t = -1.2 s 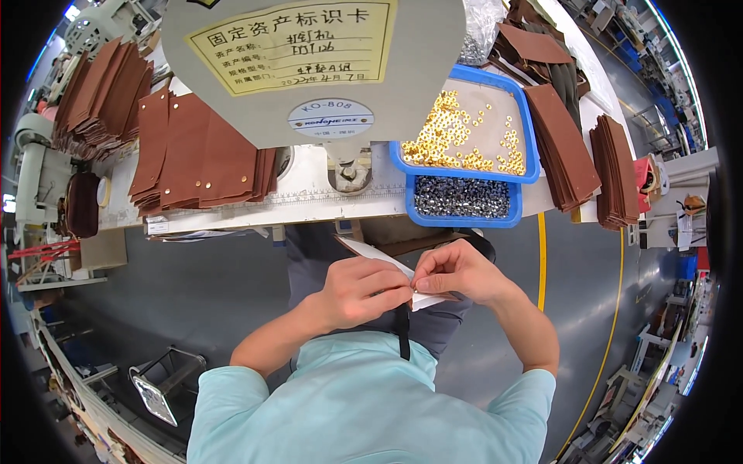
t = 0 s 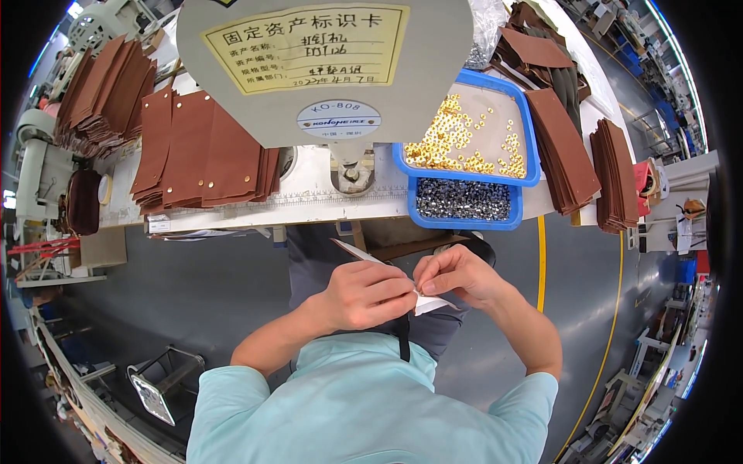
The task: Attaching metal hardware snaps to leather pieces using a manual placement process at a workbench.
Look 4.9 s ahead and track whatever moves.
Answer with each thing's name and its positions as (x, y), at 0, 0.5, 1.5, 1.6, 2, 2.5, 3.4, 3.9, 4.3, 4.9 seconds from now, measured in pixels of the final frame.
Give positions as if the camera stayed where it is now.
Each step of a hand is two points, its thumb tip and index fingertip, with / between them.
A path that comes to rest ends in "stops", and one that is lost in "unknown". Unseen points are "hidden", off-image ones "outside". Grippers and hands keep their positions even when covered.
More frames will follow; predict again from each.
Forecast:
brown leather piece with white backing: (395, 276) (394, 271) (409, 285) (406, 277) (396, 257) (397, 272) (411, 257) stops
left hand: (406, 300)/(412, 296) (402, 297)/(408, 293) (418, 305)/(421, 268) (413, 294)/(418, 257) (382, 267)/(400, 243) (386, 259)/(394, 230) (403, 266)/(409, 252) (397, 280)/(398, 278) (397, 287)/(401, 286) (399, 287)/(401, 286)
right hand: (427, 292)/(422, 286) (423, 297)/(420, 288) (415, 294)/(417, 279) (429, 272)/(429, 254) (499, 161)/(499, 157) (459, 225)/(455, 214) (438, 223)/(435, 211) (436, 202)/(436, 198) (440, 203)/(442, 196) (456, 196)/(456, 192)

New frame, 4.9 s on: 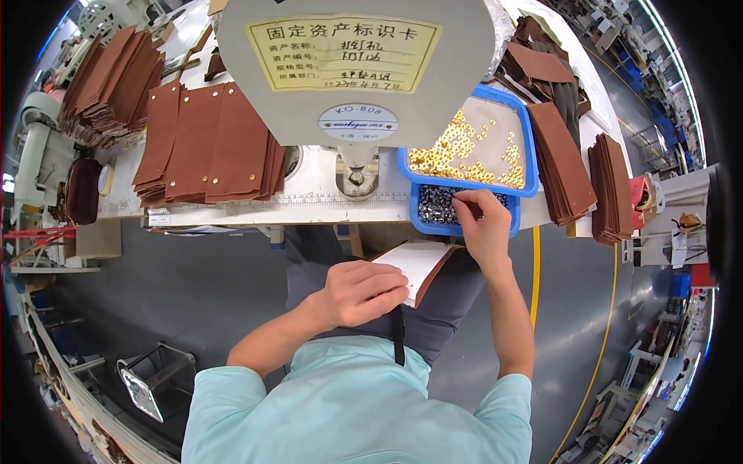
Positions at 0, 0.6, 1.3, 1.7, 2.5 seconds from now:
brown leather piece with white backing: (412, 266) (412, 286) (412, 286) (412, 285) (401, 285)
left hand: (398, 290)/(402, 289) (402, 291)/(405, 288) (405, 292)/(406, 287) (405, 289)/(409, 280) (411, 301)/(405, 277)
right hand: (457, 204)/(457, 200) (423, 282)/(416, 277) (425, 287)/(415, 281) (416, 293)/(419, 275) (412, 284)/(415, 278)

